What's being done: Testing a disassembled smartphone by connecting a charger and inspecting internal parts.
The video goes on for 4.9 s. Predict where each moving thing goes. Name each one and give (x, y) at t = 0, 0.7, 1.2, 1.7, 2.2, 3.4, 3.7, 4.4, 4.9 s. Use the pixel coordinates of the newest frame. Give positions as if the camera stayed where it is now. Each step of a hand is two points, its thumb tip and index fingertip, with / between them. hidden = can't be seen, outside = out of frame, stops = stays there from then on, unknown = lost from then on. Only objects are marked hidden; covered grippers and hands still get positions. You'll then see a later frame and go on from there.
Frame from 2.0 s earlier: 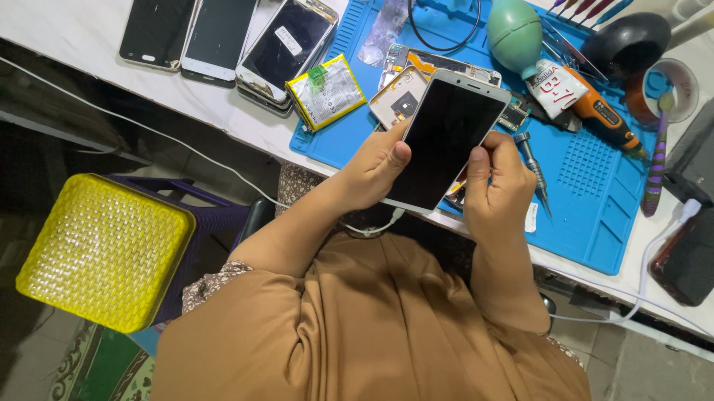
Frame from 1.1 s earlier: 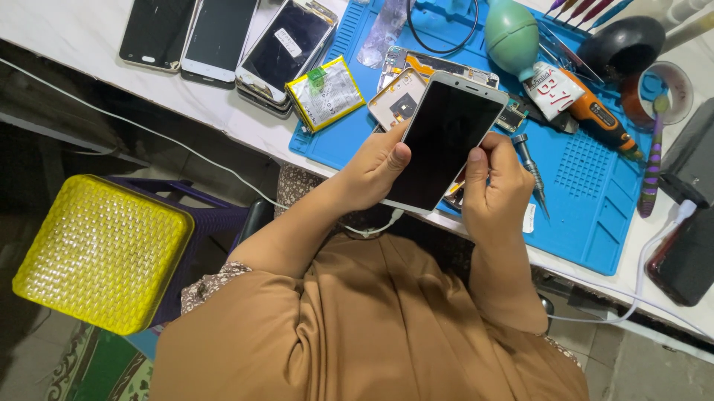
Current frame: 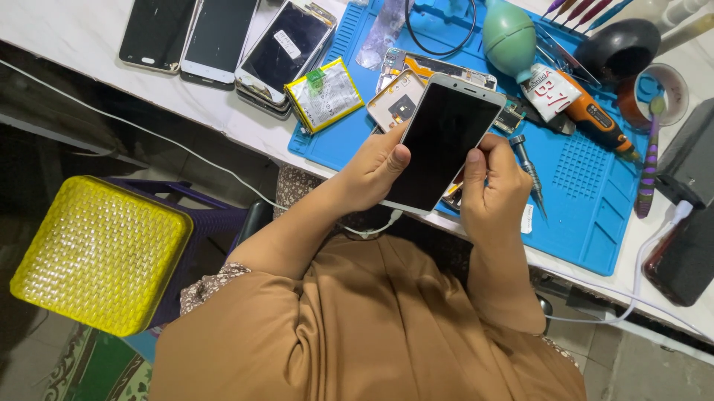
white smartphone with its back cover removed: (442, 145) (441, 145) (441, 145) (441, 145) (441, 144) (441, 144) (441, 144) (441, 144) (403, 116)
left hand: (404, 149)/(436, 123) (404, 149)/(436, 123) (403, 148)/(436, 122) (401, 149)/(434, 119) (402, 149)/(434, 118) (403, 147)/(434, 116) (402, 147)/(435, 117) (407, 148)/(436, 120) (395, 143)/(387, 119)
right hand: (484, 151)/(468, 149) (483, 150)/(468, 149) (483, 151)/(468, 148) (481, 151)/(466, 148) (481, 150)/(465, 149) (482, 150)/(465, 149) (480, 151)/(465, 148) (482, 151)/(465, 150) (455, 168)/(440, 163)

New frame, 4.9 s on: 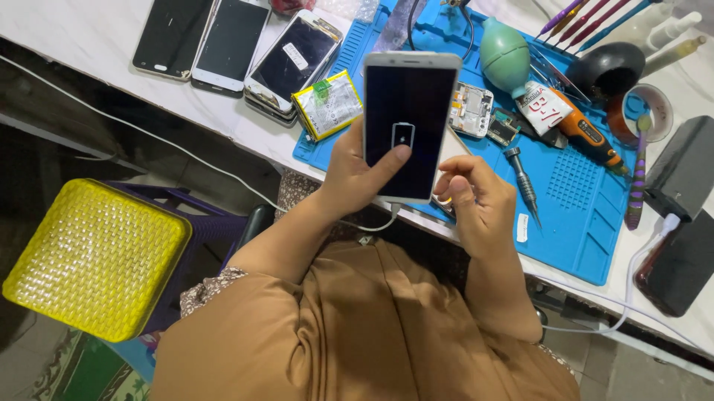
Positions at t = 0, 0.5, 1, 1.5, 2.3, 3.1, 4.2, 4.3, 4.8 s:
white smartphone with its back cover removed: (407, 126) (345, 111) (357, 108) (359, 108) (354, 121) (367, 119) (378, 152) stops
white charging cable: (395, 212) (394, 204) (397, 204) (397, 203) (390, 207) (395, 196) (393, 206) stops
left hand: (399, 151)/(391, 128) (350, 132)/(340, 101) (366, 131)/(353, 104) (367, 129)/(354, 104) (284, 119)/(383, 97) (390, 155)/(392, 103) (386, 177)/(394, 125) (387, 179)/(396, 127) (387, 179)/(394, 121)
right hand: (455, 176)/(441, 171) (394, 206)/(389, 208) (400, 206)/(393, 213) (400, 206)/(396, 212) (392, 213)/(393, 217) (394, 202)/(400, 195) (429, 160)/(424, 157) (432, 161)/(426, 157) (424, 157)/(424, 157)

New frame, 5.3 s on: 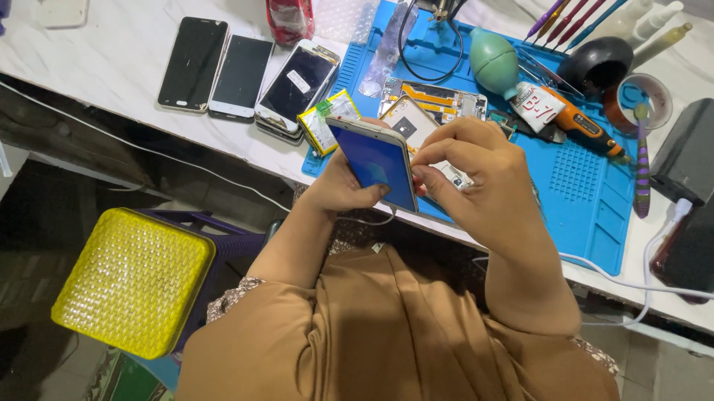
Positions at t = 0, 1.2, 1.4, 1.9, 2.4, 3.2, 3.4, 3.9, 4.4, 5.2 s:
white smartphone with its back cover removed: (376, 165) (379, 165) (379, 165) (377, 167) (377, 167) (377, 165) (377, 166) (377, 166) (378, 166) (380, 148)
left hand: (388, 186)/(389, 137) (392, 192)/(411, 160) (395, 192)/(410, 164) (395, 194)/(410, 167) (394, 193)/(410, 163) (394, 190)/(410, 166) (395, 193)/(409, 162) (394, 192)/(407, 166) (396, 189)/(414, 171) (391, 175)/(386, 144)
right hand: (416, 167)/(412, 167) (432, 160)/(423, 168) (432, 161)/(422, 170) (430, 163)/(423, 172) (432, 162)/(423, 171) (432, 158)/(424, 169) (434, 163)/(425, 170) (434, 163)/(422, 169) (439, 165)/(423, 172) (414, 168)/(419, 153)

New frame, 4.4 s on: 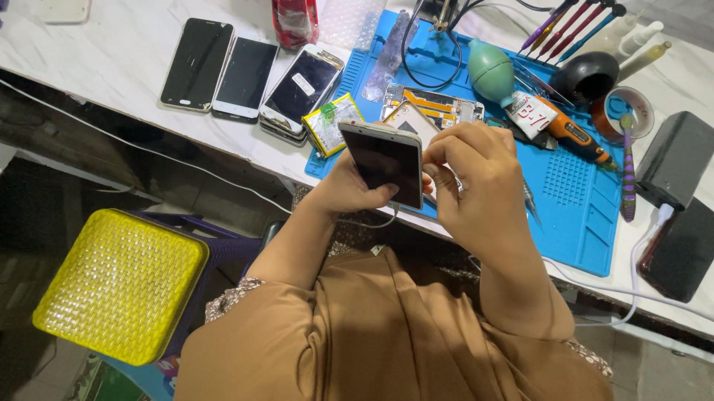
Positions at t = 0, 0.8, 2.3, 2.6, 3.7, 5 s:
white smartphone with its back cover removed: (385, 165) (384, 149) (388, 149) (386, 148) (386, 160) (389, 155)
left hand: (401, 188)/(418, 172) (395, 175)/(391, 145) (399, 174)/(393, 136) (399, 170)/(393, 137) (406, 181)/(403, 158) (344, 138)/(387, 120)
right hand: (445, 164)/(432, 171) (420, 168)/(425, 153) (421, 174)/(427, 155) (421, 175)/(426, 156) (424, 155)/(412, 163) (418, 180)/(419, 159)

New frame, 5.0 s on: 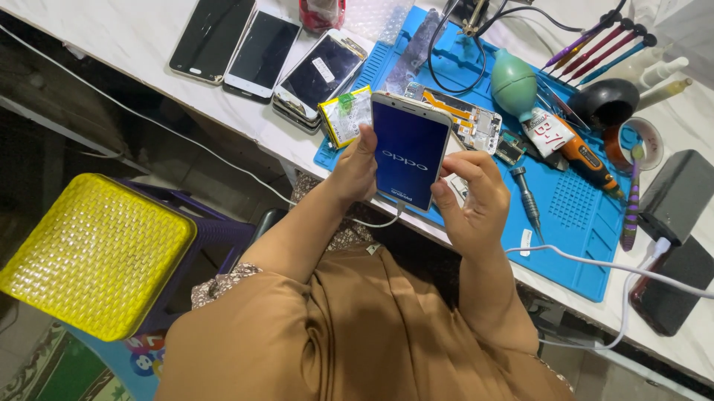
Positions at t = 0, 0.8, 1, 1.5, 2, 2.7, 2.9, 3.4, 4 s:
left hand: (363, 128)/(409, 116) (347, 130)/(405, 114) (348, 131)/(406, 115) (350, 130)/(408, 115) (349, 131)/(405, 114) (348, 132)/(405, 114) (349, 130)/(406, 112) stops

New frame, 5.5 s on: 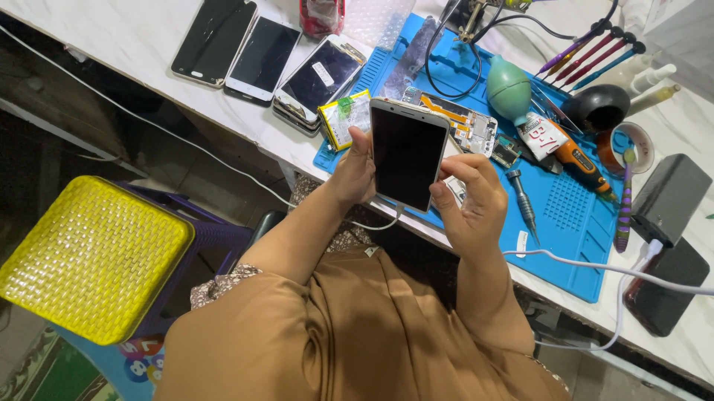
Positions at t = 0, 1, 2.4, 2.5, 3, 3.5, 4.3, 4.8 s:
white smartphone with its back cover removed: (406, 156) (408, 156) (382, 135) (384, 139) (413, 153) (430, 172) (436, 187) (435, 188)
white charging cable: (398, 212) (399, 212) (389, 221) (392, 222) (408, 231) (408, 245) stops
left hand: (352, 128)/(401, 108) (352, 128)/(404, 112) (354, 124)/(389, 91) (356, 122)/(394, 93) (376, 123)/(437, 106) (401, 141)/(469, 138) (423, 176)/(465, 173) (427, 171)/(468, 174)
right hand: (432, 181)/(438, 162) (434, 179)/(439, 161) (403, 185)/(402, 183) (388, 193)/(395, 183) (455, 179)/(448, 172) (466, 171)/(460, 164) (446, 165)/(441, 170) (440, 159)/(443, 169)

